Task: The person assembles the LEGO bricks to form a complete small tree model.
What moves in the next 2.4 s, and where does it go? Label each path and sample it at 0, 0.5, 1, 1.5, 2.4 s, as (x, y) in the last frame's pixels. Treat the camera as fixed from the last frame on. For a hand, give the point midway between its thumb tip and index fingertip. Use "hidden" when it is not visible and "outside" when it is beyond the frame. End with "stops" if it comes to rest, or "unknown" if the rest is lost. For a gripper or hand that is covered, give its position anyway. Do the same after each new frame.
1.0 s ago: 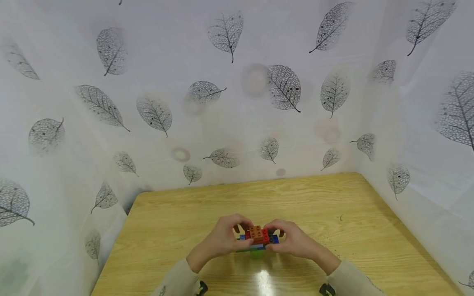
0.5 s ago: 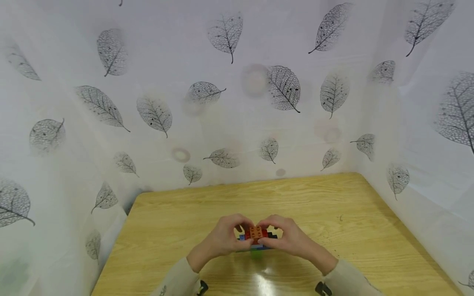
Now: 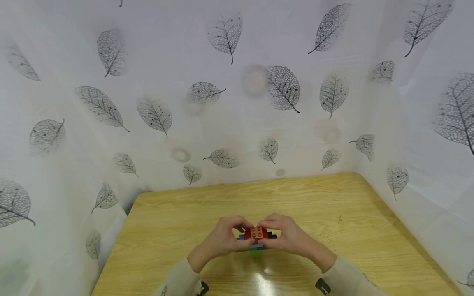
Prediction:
multicolored LEGO tree model: (257, 242) (256, 242) (256, 241) (252, 228) hidden
left hand: (254, 237) (254, 237) (255, 237) (247, 218) unknown
right hand: (257, 236) (257, 235) (257, 235) (258, 224) unknown

